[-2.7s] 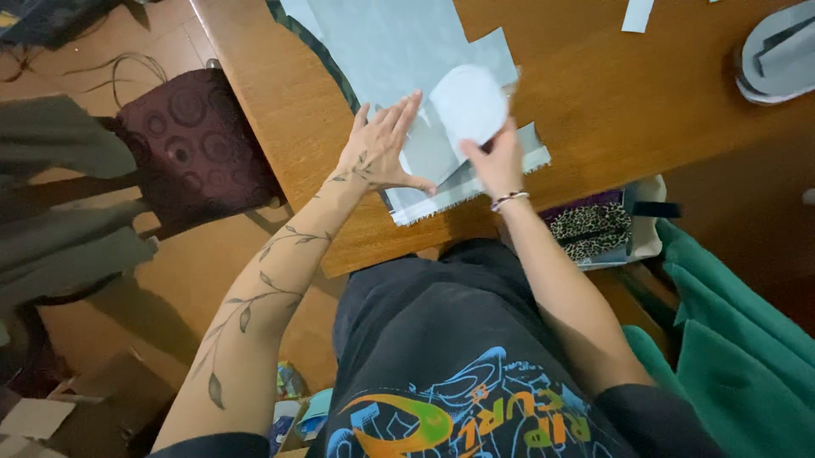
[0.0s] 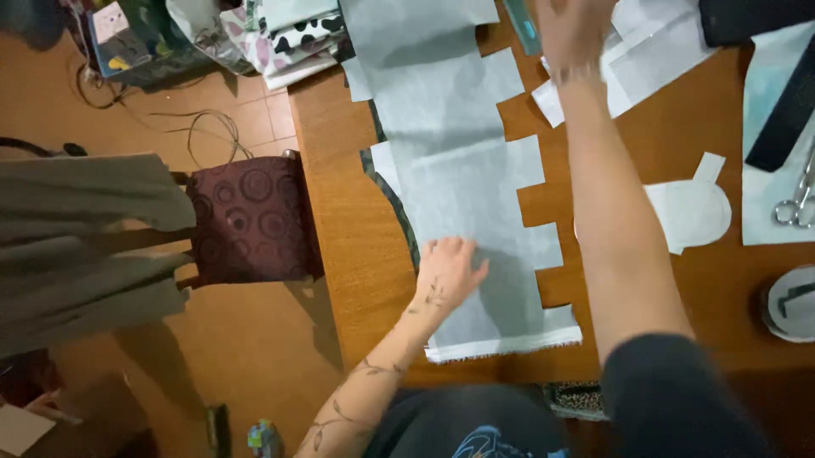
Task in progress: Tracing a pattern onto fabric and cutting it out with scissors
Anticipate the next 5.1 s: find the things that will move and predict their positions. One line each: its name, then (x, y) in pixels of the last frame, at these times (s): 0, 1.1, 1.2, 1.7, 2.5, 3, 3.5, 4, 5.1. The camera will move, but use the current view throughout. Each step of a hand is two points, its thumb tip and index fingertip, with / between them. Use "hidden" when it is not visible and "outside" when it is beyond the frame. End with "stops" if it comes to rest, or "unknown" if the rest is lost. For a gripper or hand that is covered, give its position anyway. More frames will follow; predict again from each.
small translucent pin box: hidden (506, 261) (504, 260) (495, 273) (582, 245) (594, 158) (582, 169) stops
sewing pin: hidden hidden hidden hidden hidden hidden (610, 279) hidden (527, 255)
left hand: (484, 264)/(471, 250) (504, 279)/(506, 253) (502, 282)/(501, 256) (478, 291)/(499, 282) (568, 254)/(575, 229) (597, 182)/(595, 163) (559, 225)/(561, 200) (489, 307)/(498, 299) (498, 277)/(505, 255)
right hand: (538, 3)/outside (674, 248)/(690, 244) (658, 251)/(673, 249) (518, 273)/(519, 262) (624, 264)/(615, 266) (617, 276)/(611, 269) (615, 284)/(618, 282) (625, 286)/(621, 284) (530, 258)/(534, 257)

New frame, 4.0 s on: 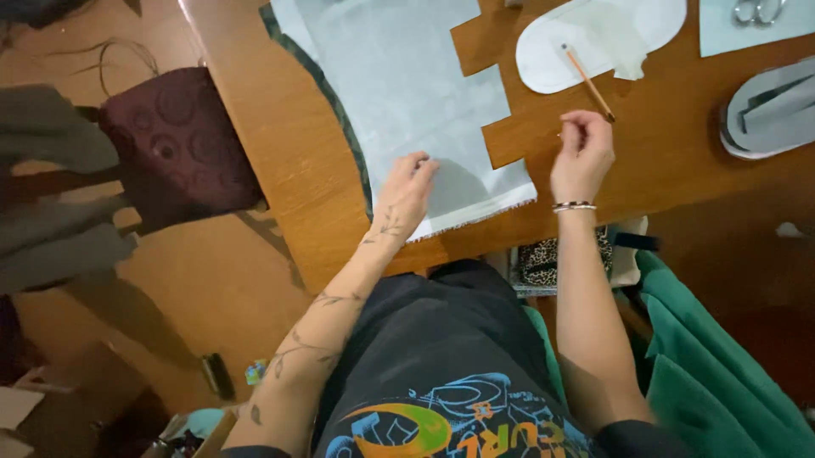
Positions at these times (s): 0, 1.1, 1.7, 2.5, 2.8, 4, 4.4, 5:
light blue-grey notched fabric: (401, 83) (401, 83) (401, 83) (388, 81) (387, 80) (384, 87) stops
left hand: (428, 177)/(437, 166) (433, 141)/(435, 111) (432, 140)/(440, 109) (434, 139)/(440, 108) (445, 148)/(441, 108) (455, 156)/(455, 111) (455, 161)/(451, 115) (391, 233)/(389, 216)
right hand: (568, 121)/(563, 118) (469, 119)/(472, 117) (470, 119)/(470, 116) (459, 112)/(463, 112) (461, 108)/(465, 109) (529, 137)/(533, 131) (455, 122)/(455, 125) (454, 128)/(456, 130)

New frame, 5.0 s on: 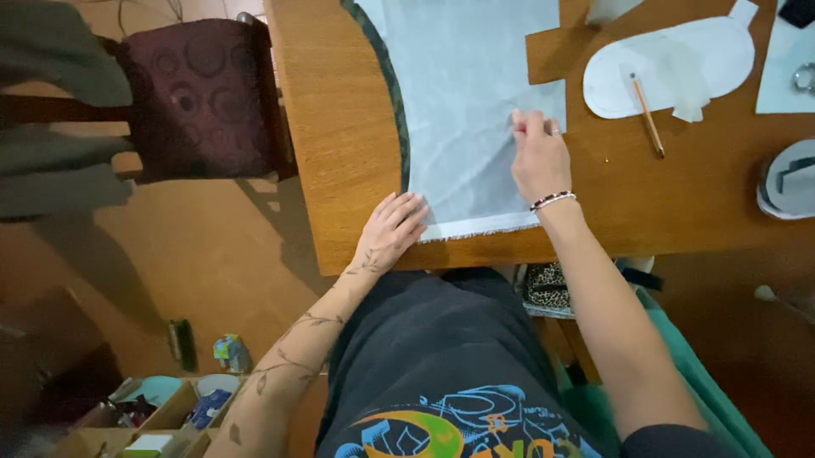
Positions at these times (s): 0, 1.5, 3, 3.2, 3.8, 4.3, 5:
light blue-grey notched fabric: (465, 95) (467, 106) (461, 110) (461, 110) (469, 115) stops
left hand: (428, 225)/(431, 207) (421, 224)/(415, 208) (465, 201)/(477, 178) (434, 215)/(442, 202) (423, 226)/(423, 211) stops
right hand: (520, 132)/(522, 134) (430, 224)/(433, 222) (509, 140)/(512, 118) (510, 137)/(514, 115) (430, 221)/(436, 219) stops

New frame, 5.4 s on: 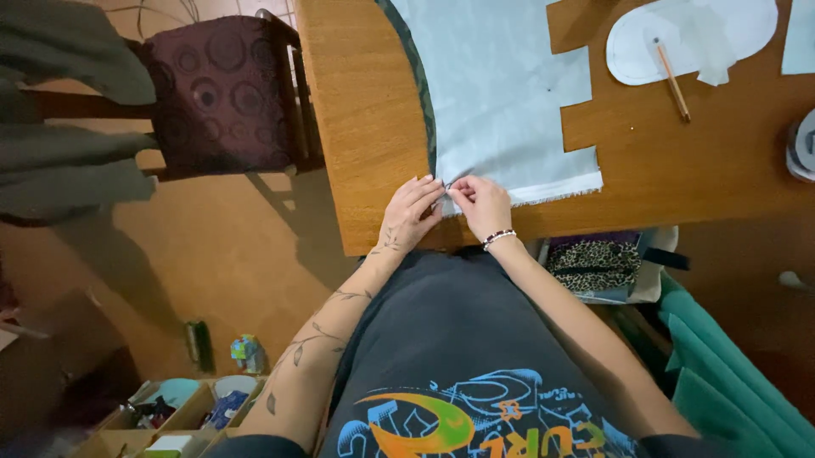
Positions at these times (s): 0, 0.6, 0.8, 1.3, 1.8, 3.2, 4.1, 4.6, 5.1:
orange ballpoint pen: (672, 79) (672, 79) (672, 79) (672, 79) (672, 79) (672, 79) (672, 79) (672, 79) (659, 59)
light blue-grey notched fabric: (494, 83) (493, 86) (493, 87) (495, 76) (495, 76) (446, 55) (447, 64) (443, 88) (443, 88)
left hand: (442, 205)/(445, 190) (442, 210)/(446, 190) (438, 210)/(443, 193) (452, 205)/(459, 192) (454, 222)/(444, 188) (450, 176)/(425, 144) (448, 175)/(425, 145) (447, 189)/(424, 155) (456, 195)/(453, 154)
right hand: (449, 192)/(453, 190) (452, 190)/(457, 189) (449, 191)/(462, 188) (526, 173)/(531, 171) (619, 127)/(631, 131) (435, 133)/(440, 130) (429, 137)/(431, 129) (517, 97)/(518, 91) (639, 98)/(646, 95)

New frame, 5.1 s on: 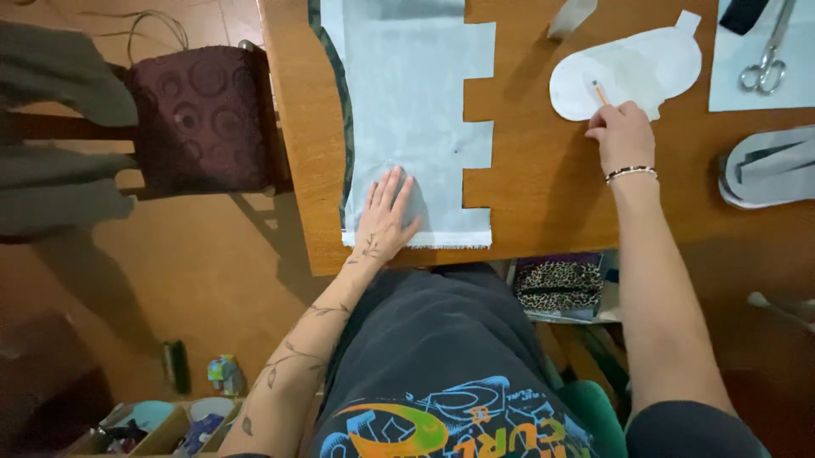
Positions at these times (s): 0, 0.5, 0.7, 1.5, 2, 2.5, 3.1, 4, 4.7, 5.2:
orange ballpoint pen: (601, 94) (563, 135) stops
silver scissors: (768, 61) (768, 61) (768, 61) (768, 61) (768, 61) (768, 61) (768, 61) (768, 61) (665, 137) (594, 190)
sewing pin: hidden (469, 165) (457, 173) (415, 204) (412, 204) (407, 206) (409, 206) hidden hidden hidden
left hand: (418, 216)/(412, 177) (403, 247)/(401, 220) (405, 255)/(400, 229) (406, 260)/(399, 228) (412, 261)/(405, 225) (409, 256)/(402, 226) (415, 250)/(405, 222) (416, 246)/(414, 220) (424, 245)/(425, 225) (437, 201)/(445, 187)
right hand: (588, 129)/(594, 126) (473, 171)/(472, 166) (415, 207)/(416, 203) (420, 206)/(420, 201) (416, 205)/(418, 200) (408, 206)/(413, 204) (412, 202)/(418, 196) (602, 150)/(612, 147) unknown

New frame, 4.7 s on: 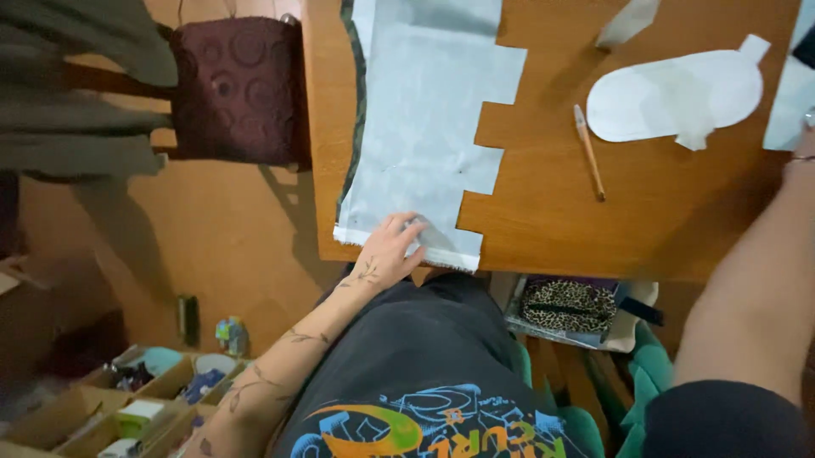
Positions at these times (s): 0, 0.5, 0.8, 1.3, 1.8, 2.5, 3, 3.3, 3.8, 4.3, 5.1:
silver scissors: (693, 178) (606, 218) (560, 240) (469, 224) (463, 206) (459, 202) (461, 197) (460, 198) (464, 198) (464, 189) (466, 183)
light blue-grey notched fabric: (420, 125) (420, 125) (420, 125) (429, 94) (423, 99) (421, 110) (417, 108) (417, 108) (417, 114) (410, 106) (408, 107)
left hand: (424, 247)/(428, 227) (444, 204)/(453, 191) (483, 179)/(506, 140) (488, 185)/(496, 174) (493, 174)/(502, 170) (494, 176)/(504, 168) (448, 157)/(453, 130) (452, 213)/(450, 171) (450, 206)/(449, 167) (448, 204)/(445, 164) (446, 202)/(442, 161)

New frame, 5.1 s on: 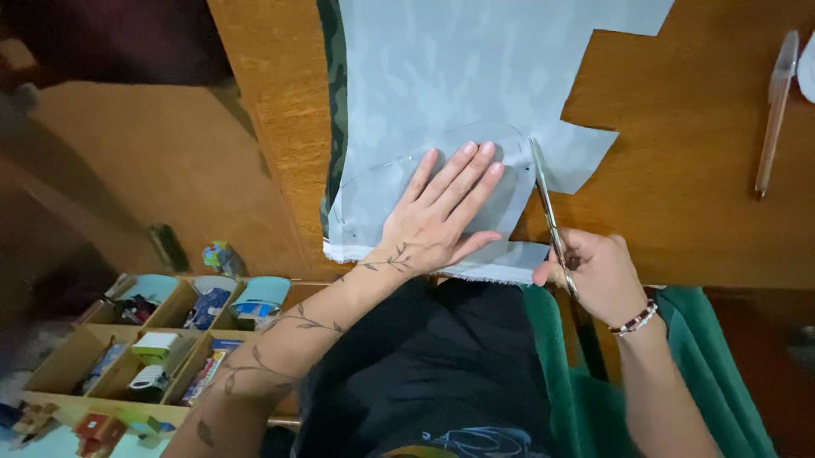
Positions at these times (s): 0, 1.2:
silver scissors: (551, 223) (565, 197)
light blue-grey notched fabric: (456, 102) (434, 121)
right hand: (522, 278)/(550, 275) (548, 257)/(600, 247)

